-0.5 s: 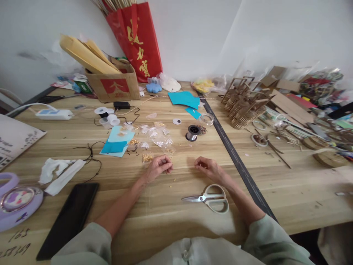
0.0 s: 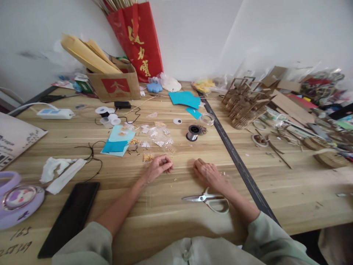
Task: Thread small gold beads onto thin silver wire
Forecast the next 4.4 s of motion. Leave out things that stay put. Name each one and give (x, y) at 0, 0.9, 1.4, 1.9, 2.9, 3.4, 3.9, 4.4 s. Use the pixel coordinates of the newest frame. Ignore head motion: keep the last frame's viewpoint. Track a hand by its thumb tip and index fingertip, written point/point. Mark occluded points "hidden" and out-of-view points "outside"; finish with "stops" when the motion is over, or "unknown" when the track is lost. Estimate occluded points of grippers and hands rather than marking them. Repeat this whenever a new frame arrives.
thin silver wire with gold beads: (174, 172) (174, 174) (174, 173) (174, 175) (176, 177) stops
left hand: (174, 164)/(171, 166) (175, 165)/(171, 167) (174, 166)/(172, 168) (174, 169)/(172, 171) (179, 176)/(175, 177) (180, 179)/(175, 180) stops
right hand: (197, 167)/(196, 169) (176, 205)/(176, 206) (180, 183)/(181, 185) (194, 167)/(194, 170) (180, 176)/(178, 178) (184, 176)/(182, 179) (184, 176)/(183, 178) (179, 178)/(178, 180)

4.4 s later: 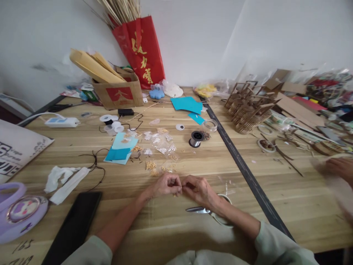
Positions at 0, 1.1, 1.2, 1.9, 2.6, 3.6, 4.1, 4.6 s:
left hand: (184, 191)/(179, 191) (182, 178)/(178, 181) (182, 179)/(179, 182) (184, 181)/(181, 183) (184, 185)/(181, 186) (182, 183)/(180, 183) stops
right hand: (183, 188)/(181, 190) (184, 179)/(185, 181) (184, 179)/(185, 181) (183, 181)/(183, 182) (183, 184)/(182, 185) (183, 183)/(183, 185) (183, 182)/(182, 184) (183, 182)/(181, 183)

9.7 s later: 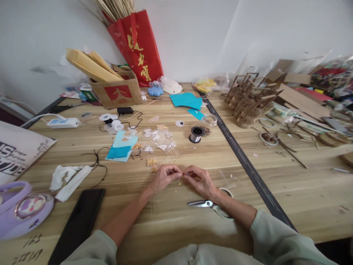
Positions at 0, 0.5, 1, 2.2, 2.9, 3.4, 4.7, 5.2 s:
thin silver wire with gold beads: (181, 178) (181, 177) (181, 177) (178, 178) (175, 176) (177, 171) (184, 186) (185, 188)
left hand: (184, 175)/(181, 178) (182, 173)/(179, 175) (182, 172)/(180, 175) (178, 168)/(177, 171) (175, 165)/(174, 168) (175, 161)/(176, 159) (187, 186)/(192, 180) (185, 188)/(185, 190)
right hand: (184, 176)/(183, 176) (184, 177)/(182, 176) (183, 178)/(182, 177) (205, 166)/(203, 169) (237, 153)/(235, 152) unknown

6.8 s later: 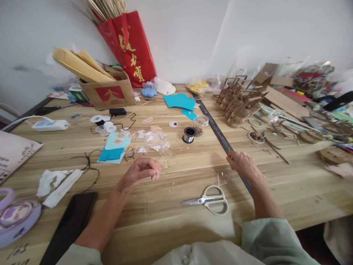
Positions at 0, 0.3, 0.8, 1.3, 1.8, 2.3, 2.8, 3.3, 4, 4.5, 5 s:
thin silver wire with gold beads: (164, 174) (164, 174) (166, 173) (169, 180) (168, 181) (166, 182) (163, 182) (162, 181) (168, 174) (169, 172) (168, 176)
left hand: (155, 172)/(154, 176) (154, 171)/(152, 176) (147, 156)/(150, 154) (147, 166)/(148, 157) (149, 175)/(150, 174) (149, 182)/(148, 182) (148, 180)/(148, 183) (148, 179)/(149, 183) (162, 167)/(163, 170) (163, 164)/(163, 169) (163, 166)/(161, 174)
right hand: (229, 158)/(229, 161) (232, 162)/(232, 166) (235, 166)/(235, 170) (238, 166)/(237, 169) (231, 168)/(233, 173) (227, 178)/(225, 178) (198, 165)/(198, 163) (177, 178)/(171, 178) (179, 190)/(175, 191) (187, 170)/(185, 171) (184, 156)/(177, 154)

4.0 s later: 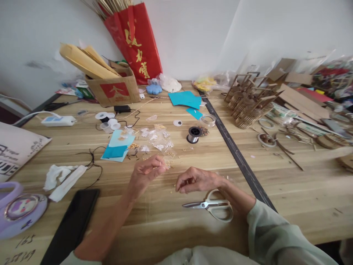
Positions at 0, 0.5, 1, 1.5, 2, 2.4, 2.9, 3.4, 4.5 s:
thin silver wire with gold beads: (170, 177) (171, 175) (170, 177) (166, 175) (166, 173) (166, 173) (166, 174) (166, 173) (162, 175)
left hand: (164, 169)/(165, 173) (165, 165)/(166, 170) (166, 167)/(163, 175) (161, 165)/(161, 171) (161, 165)/(162, 170) (161, 166)/(162, 170) (162, 166)/(162, 170) (159, 166)/(158, 172) (140, 167)/(142, 172)
right hand: (181, 194)/(177, 194) (190, 172)/(188, 173) (187, 157)/(181, 154) (184, 151)/(185, 151) (187, 149)/(185, 149) (184, 158)/(183, 159) (184, 153)/(182, 154) (193, 147)/(192, 148) (185, 152)/(184, 153)

